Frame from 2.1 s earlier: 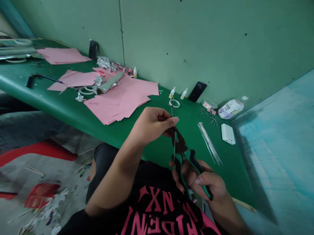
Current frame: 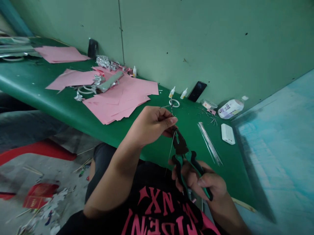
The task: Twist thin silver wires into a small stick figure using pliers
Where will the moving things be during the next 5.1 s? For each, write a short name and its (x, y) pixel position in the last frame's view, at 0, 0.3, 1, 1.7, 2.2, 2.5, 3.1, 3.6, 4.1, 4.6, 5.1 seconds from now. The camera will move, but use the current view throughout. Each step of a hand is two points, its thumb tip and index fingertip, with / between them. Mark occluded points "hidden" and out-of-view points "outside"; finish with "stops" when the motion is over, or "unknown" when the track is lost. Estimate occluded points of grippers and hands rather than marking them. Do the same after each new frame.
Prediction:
twisted silver wire stick figure: (174, 124) (173, 124) (175, 125) (175, 121) (174, 123) (174, 123) (175, 124) (176, 123) (179, 122) (177, 119) (180, 121)
left hand: (178, 119)/(175, 125) (177, 120)/(174, 126) (178, 121)/(174, 127) (181, 115)/(175, 122) (180, 116)/(175, 123) (180, 117)/(175, 124) (179, 119)/(176, 125) (181, 118)/(177, 125) (184, 118)/(180, 124) (182, 119)/(178, 123) (184, 113)/(179, 119)
right hand: (201, 183)/(195, 181) (199, 181)/(193, 181) (201, 184)/(189, 179) (204, 183)/(188, 172) (206, 184)/(188, 175) (206, 184)/(189, 177) (197, 179)/(188, 176) (199, 181)/(189, 177) (198, 179)/(193, 176) (195, 184)/(193, 173) (199, 185)/(197, 173)

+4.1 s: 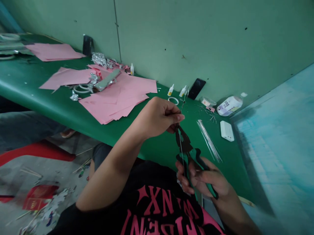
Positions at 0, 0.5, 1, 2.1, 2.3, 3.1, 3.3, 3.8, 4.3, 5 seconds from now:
green and black pliers: (190, 159) (187, 156) (192, 157) (192, 152) (189, 153) (182, 126) stops
twisted silver wire stick figure: (180, 120) (178, 117) (180, 119) (182, 113) (173, 106) (174, 84) (176, 80) (182, 80) (180, 83) (170, 98)
left hand: (185, 116)/(180, 123) (182, 117)/(179, 121) (184, 111)/(179, 117) (189, 106)/(182, 112) (179, 100)/(175, 106) (179, 84)/(178, 90) (182, 81)/(181, 86) (188, 82)/(186, 87) (186, 82)/(184, 88) (144, 97)/(147, 90)
right hand: (200, 178)/(195, 175) (196, 183)/(194, 172) (200, 183)/(198, 172) (200, 179)/(192, 165) (191, 173)/(184, 164) (181, 99)/(179, 97) (182, 94)/(180, 95) (190, 93)/(188, 92) (186, 94)/(184, 96) (184, 103)/(182, 105)

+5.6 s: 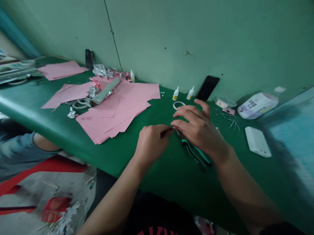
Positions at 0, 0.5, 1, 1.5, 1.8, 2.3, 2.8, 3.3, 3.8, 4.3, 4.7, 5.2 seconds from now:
green and black pliers: (190, 147) (190, 147) (194, 143) (148, 150) (143, 145) (168, 123) (161, 117) (162, 135) (153, 151) (177, 203) (182, 202) (181, 205)
twisted silver wire stick figure: (173, 129) (171, 129) (166, 131) (166, 133) (165, 137) (175, 127) (168, 125) (170, 135) (173, 137) (181, 140) (174, 147) (175, 147)
left hand: (172, 131)/(174, 134) (171, 123)/(171, 125) (164, 126)/(163, 131) (159, 162)/(157, 153) (153, 152)/(150, 152) (166, 131)/(164, 127) (169, 125)/(166, 125) (164, 137)/(161, 139) (160, 144)/(161, 138) (202, 214)/(185, 206) (206, 208)/(188, 208) (203, 214)/(186, 213)
right hand: (179, 123)/(173, 125) (178, 127)/(179, 126) (188, 144)/(194, 141) (168, 129)/(163, 126) (169, 129)/(167, 130) (171, 125)/(168, 126) (170, 120)/(165, 118) (163, 133)/(163, 133) (175, 129)/(174, 131) (184, 140)/(182, 139) (183, 149)/(179, 148) (182, 147)/(180, 148)

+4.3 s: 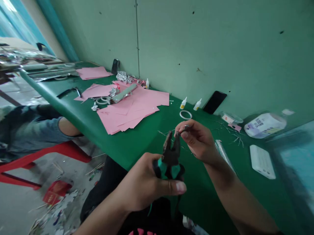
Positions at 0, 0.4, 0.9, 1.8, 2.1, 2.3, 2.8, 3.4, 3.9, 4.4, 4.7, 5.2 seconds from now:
green and black pliers: (169, 172) (172, 175) (171, 177) (171, 178) (171, 177) (172, 178) (172, 178) (170, 178) (165, 175) (161, 171) (161, 171) (148, 151)
twisted silver wire stick figure: (180, 133) (173, 137) (174, 139) (180, 139) (180, 139) (179, 138) (179, 139) (180, 139) (183, 138) (186, 139) (186, 140) (189, 151)
left hand: (187, 186)/(175, 185) (191, 187)/(177, 187) (188, 191)/(175, 189) (189, 194)/(181, 194) (190, 193)/(185, 197) (192, 196)/(188, 201) (187, 193)/(183, 200) (187, 198)/(184, 205) (183, 183)/(182, 196) (175, 176)/(175, 190) (178, 179)/(173, 189) (155, 152)/(155, 139)
right hand: (182, 133)/(181, 132) (180, 139)/(177, 138) (180, 139)/(178, 140) (183, 141)/(181, 141) (181, 139)/(181, 140) (182, 139)/(181, 140) (181, 139)/(180, 141) (182, 140)/(181, 141) (190, 132)/(188, 134) (188, 126)/(187, 129) (184, 126)/(187, 131) (181, 136)/(188, 143)

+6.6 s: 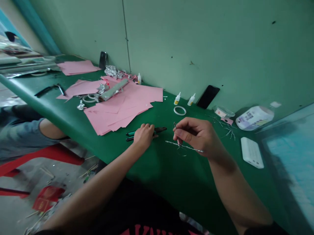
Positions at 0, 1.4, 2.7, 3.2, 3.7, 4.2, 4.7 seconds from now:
green and black pliers: (146, 134) (143, 118) stops
twisted silver wire stick figure: (179, 140) (190, 115) (208, 77) (205, 80) (209, 77) (212, 73) (208, 75)
left hand: (156, 135)/(154, 131) (192, 106)/(191, 108) (199, 86)/(200, 94) (200, 91)/(200, 94) (200, 89)/(197, 96) (199, 88)/(197, 95) (198, 88)/(199, 93)
right hand: (175, 131)/(175, 133) (193, 115)/(187, 112) (210, 75)/(208, 74) (207, 76)/(207, 74) (211, 72)/(209, 72) (210, 71)/(205, 70) (209, 70)/(206, 70)

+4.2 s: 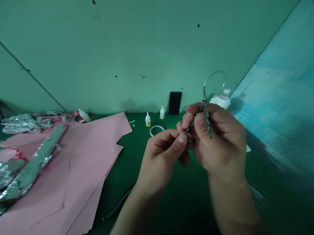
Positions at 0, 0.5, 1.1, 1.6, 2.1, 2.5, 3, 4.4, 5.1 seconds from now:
twisted silver wire stick figure: (199, 111) (193, 114) (191, 114) (189, 115) (189, 115) (189, 115) (190, 113) (198, 157) (183, 159)
left hand: (187, 134)/(190, 145) (185, 133)/(192, 143) (187, 136)/(194, 143) (183, 133)/(188, 144) (186, 133)/(190, 152) (188, 133)/(192, 143) (190, 133)/(191, 143) unknown
right hand: (198, 113)/(189, 112) (195, 110)/(188, 109) (191, 108)/(185, 106) (192, 108)/(188, 107) (189, 108)/(184, 106) (190, 108)/(184, 106) (189, 110)/(186, 109) (195, 154)/(197, 153) (185, 157)/(188, 157)

